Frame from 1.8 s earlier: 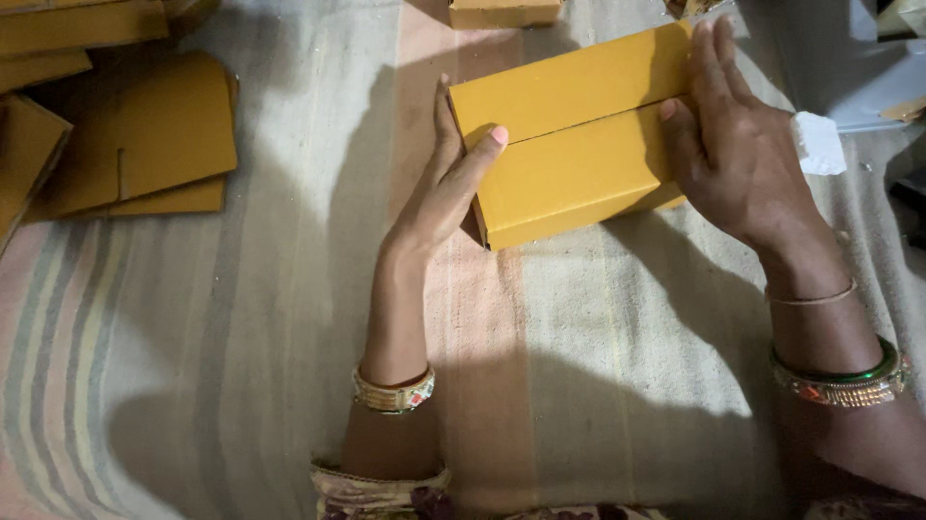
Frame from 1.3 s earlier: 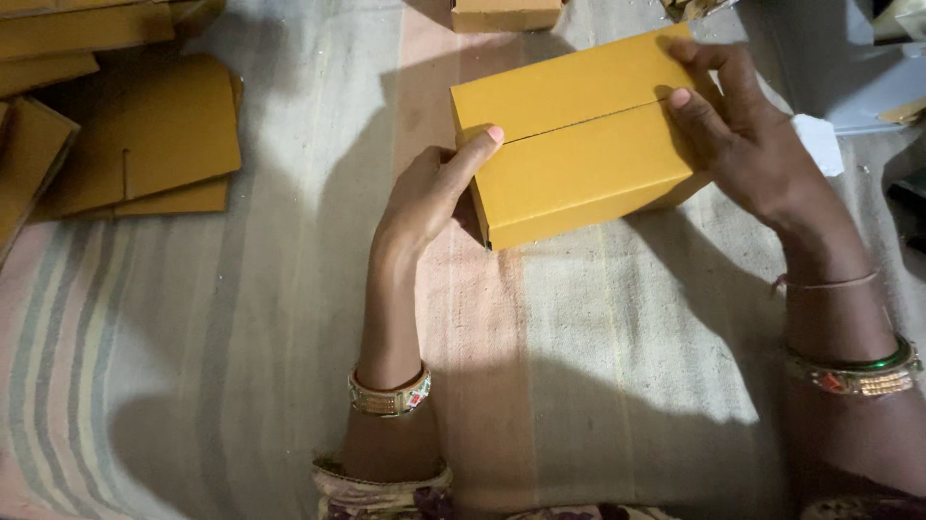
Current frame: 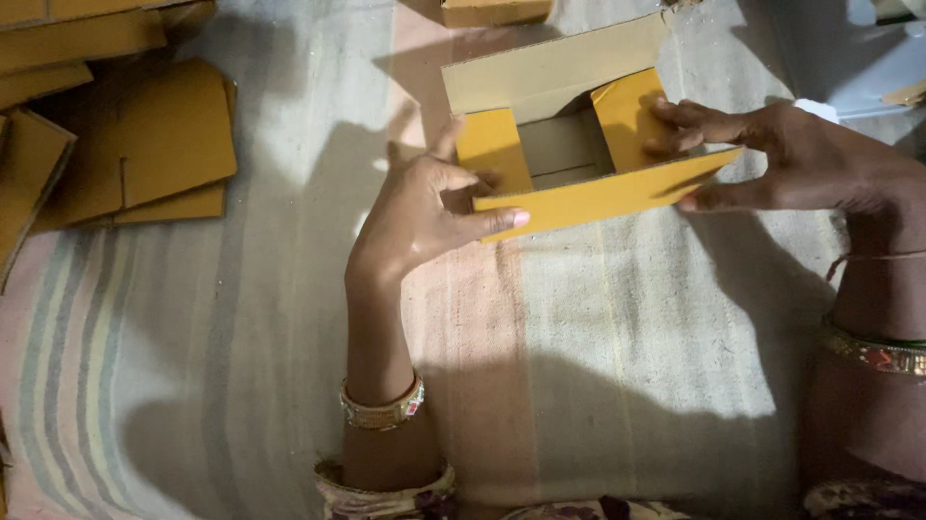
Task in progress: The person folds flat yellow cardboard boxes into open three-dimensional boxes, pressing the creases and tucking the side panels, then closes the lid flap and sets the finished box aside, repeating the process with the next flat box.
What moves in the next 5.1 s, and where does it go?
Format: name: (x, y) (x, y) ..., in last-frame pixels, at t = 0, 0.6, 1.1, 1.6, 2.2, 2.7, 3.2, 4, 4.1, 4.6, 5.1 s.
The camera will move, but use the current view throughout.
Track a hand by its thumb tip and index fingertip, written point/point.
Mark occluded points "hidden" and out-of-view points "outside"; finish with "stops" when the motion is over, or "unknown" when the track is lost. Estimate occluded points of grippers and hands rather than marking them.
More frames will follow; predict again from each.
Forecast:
yellow cardboard box: (573, 152) (571, 149) (573, 153) (573, 160) (579, 164) (571, 166) (563, 158) (568, 146) (569, 140) (574, 136) (578, 129)
left hand: (523, 234)/(505, 182) (486, 172)/(457, 154) (503, 184)/(443, 78) (498, 187)/(438, 90) (492, 189)/(474, 156) (481, 172)/(469, 173) (481, 176)/(443, 137) (497, 188)/(457, 107) (500, 178)/(458, 93) (499, 174)/(456, 76) (557, 187)/(459, 60)
right hand: (693, 203)/(666, 167) (663, 127)/(695, 57) (658, 72)/(671, 34) (720, 35)/(690, 62) (684, 108)/(656, 84) (658, 121)/(682, 112) (632, 96)/(650, 130) (690, 63)/(661, 31) (693, 55)/(673, 9) (711, 52)/(678, 20) (703, 47)/(670, 27)

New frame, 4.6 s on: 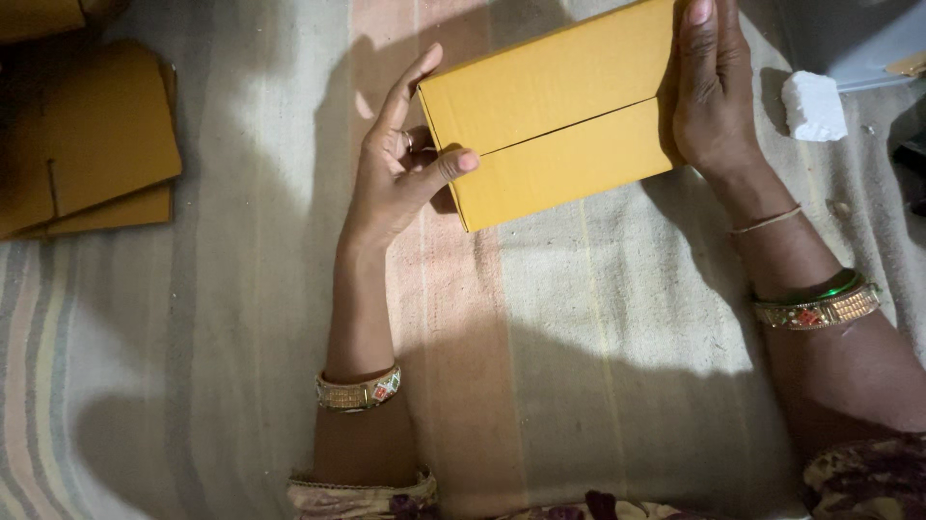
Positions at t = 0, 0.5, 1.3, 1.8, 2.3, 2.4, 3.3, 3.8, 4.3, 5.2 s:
yellow cardboard box: (557, 116) (561, 108) (525, 111) (533, 107) (549, 125) (553, 125) (574, 121) stops
left hand: (477, 160)/(427, 52) (540, 171)/(428, 34) (626, 156)/outside (542, 190)/(482, 26) (502, 159)/(480, 104) (506, 156)/(490, 111) (522, 135)/(503, 98) (515, 133)/(493, 104) (511, 140)/(497, 110) (516, 150)/(499, 106)
right hand: (703, 18)/outside (695, 14)/outside (650, 18)/outside (638, 17)/(611, 3) (658, 12)/outside (657, 29)/outside (621, 67)/outside (565, 113)/(573, 20) (563, 113)/(563, 33) (535, 156)/(513, 84)

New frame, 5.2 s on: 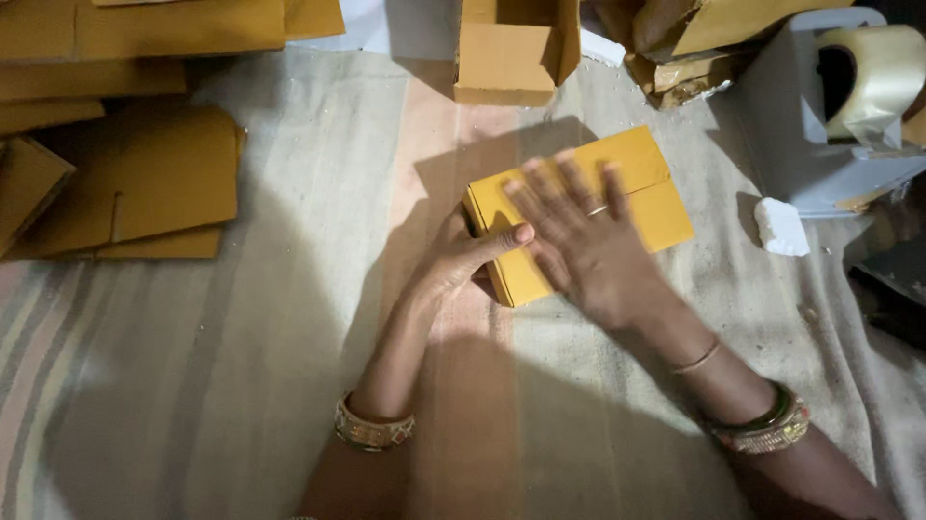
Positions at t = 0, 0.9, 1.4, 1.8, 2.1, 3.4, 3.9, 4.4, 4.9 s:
yellow cardboard box: (579, 215) (554, 257) (565, 256) (565, 226) (570, 222) (561, 231) stops
left hand: (525, 233)/(510, 194) (520, 319)/(493, 241) (521, 318)/(489, 232) (502, 261)/(540, 233) (511, 253)/(543, 228) (500, 268)/(536, 238) (494, 269)/(530, 235) (499, 273)/(531, 238) (515, 264)/(545, 242)
right hand: (542, 239)/(528, 178) (660, 208)/(654, 168) (683, 217)/(669, 176) (642, 197)/(636, 183) (574, 236)/(565, 212) (567, 215)/(569, 222) (560, 226)/(564, 231) (577, 207)/(581, 217) (652, 174)/(640, 184)

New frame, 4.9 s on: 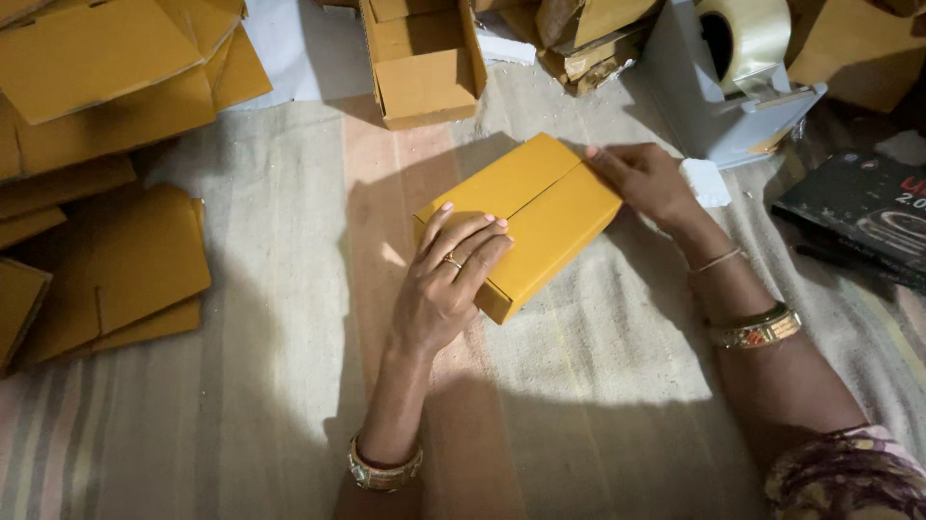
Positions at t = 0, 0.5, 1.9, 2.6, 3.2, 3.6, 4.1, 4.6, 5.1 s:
yellow cardboard box: (519, 222) (537, 223) (515, 205) outside hidden hidden hidden hidden hidden
yellow cardboard box: (101, 274) (101, 274) (101, 274) (101, 274) (117, 243) (117, 235) (443, 211) (471, 209) (528, 184)
left hand: (484, 262)/(505, 237) (490, 272)/(516, 233) (502, 272)/(439, 169) outside (215, 266)/(158, 234) (200, 223)/(179, 217) (579, 243)/(563, 192) (335, 212)/(335, 211) (384, 270)/(371, 236)
right hand: (593, 150)/(587, 160) (592, 157)/(563, 149) (574, 162)/(559, 133) (604, 131)/(583, 118) (577, 167)/(567, 150) (578, 171)/(568, 158) (591, 174)/(583, 145) (595, 193)/(595, 165) (700, 144)/(659, 131)

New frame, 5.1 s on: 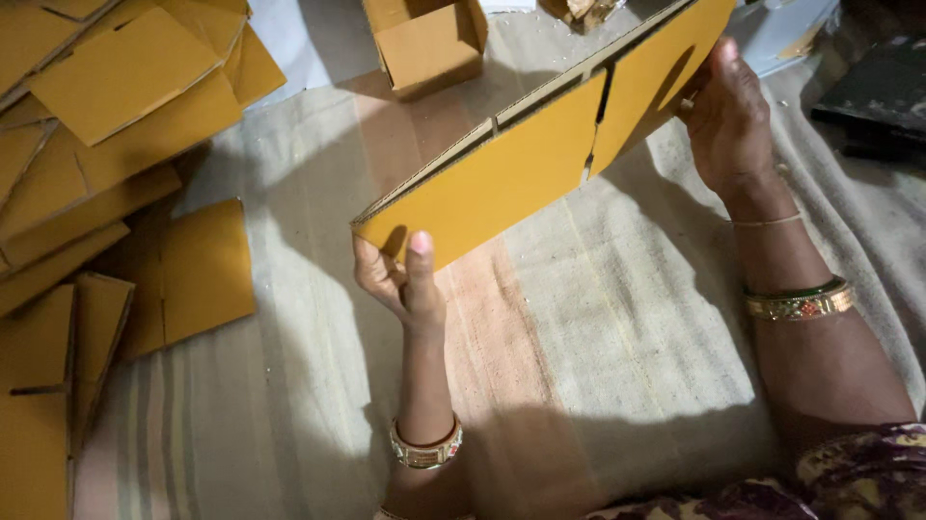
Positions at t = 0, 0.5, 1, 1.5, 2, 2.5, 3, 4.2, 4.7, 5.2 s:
yellow cardboard box: (547, 137) (554, 166) (562, 149) (551, 150) (581, 170) (578, 171) (594, 172) (587, 173) (587, 175) (576, 174)
left hand: (415, 238)/(398, 209) (457, 258)/(412, 170) (436, 239)/(399, 168) (460, 211)/(399, 153) (430, 248)/(430, 193) (450, 242)/(451, 163) (468, 251)/(470, 178) (452, 258)/(455, 181) (447, 257)/(450, 173) (494, 271)/(453, 179)
right hand: (726, 61)/(679, 56) (720, 53)/(672, 68) (712, 61)/(662, 49) (687, 75)/(651, 45) (743, 44)/(684, 47) (686, 43)/(684, 33) (720, 54)/(721, 38) (674, 49)/(680, 34) (701, 22)/(690, 8) (702, 101)/(690, 82)

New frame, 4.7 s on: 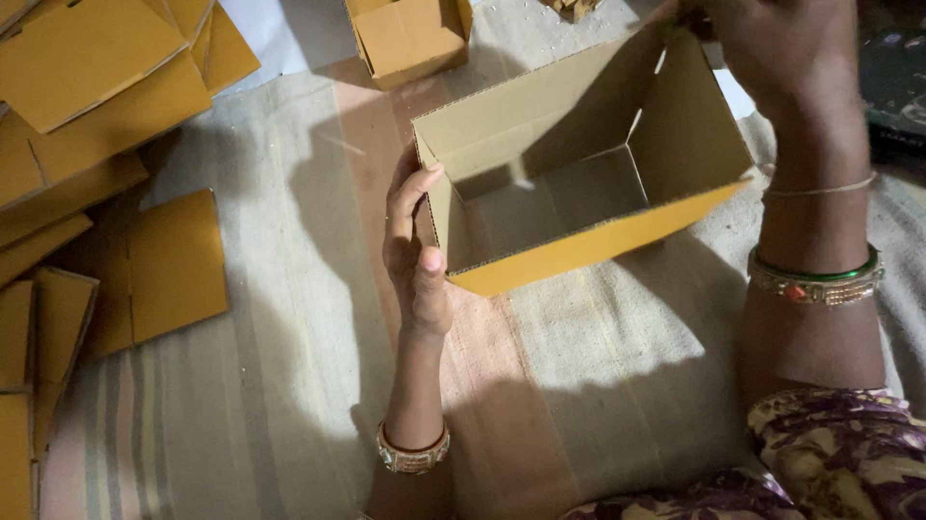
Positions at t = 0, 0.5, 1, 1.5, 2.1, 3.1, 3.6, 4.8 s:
yellow cardboard box: (574, 170) (564, 170) (564, 173) (563, 170) (564, 158) (562, 186) (564, 186) (551, 185)
left hand: (428, 256)/(433, 167) (477, 270)/(435, 174) (507, 258)/(514, 199) (483, 244)/(499, 229) (476, 189)/(450, 157) (475, 197)/(455, 175) (472, 193)/(457, 183) (457, 190)/(441, 191)
right hand: (693, 13)/outside (692, 97)/(681, 76) (654, 138)/(638, 111) (672, 64)/(677, 23) (632, 111)/outside (656, 118)/(641, 107) (664, 184)/(631, 111) (650, 155)/(642, 131)

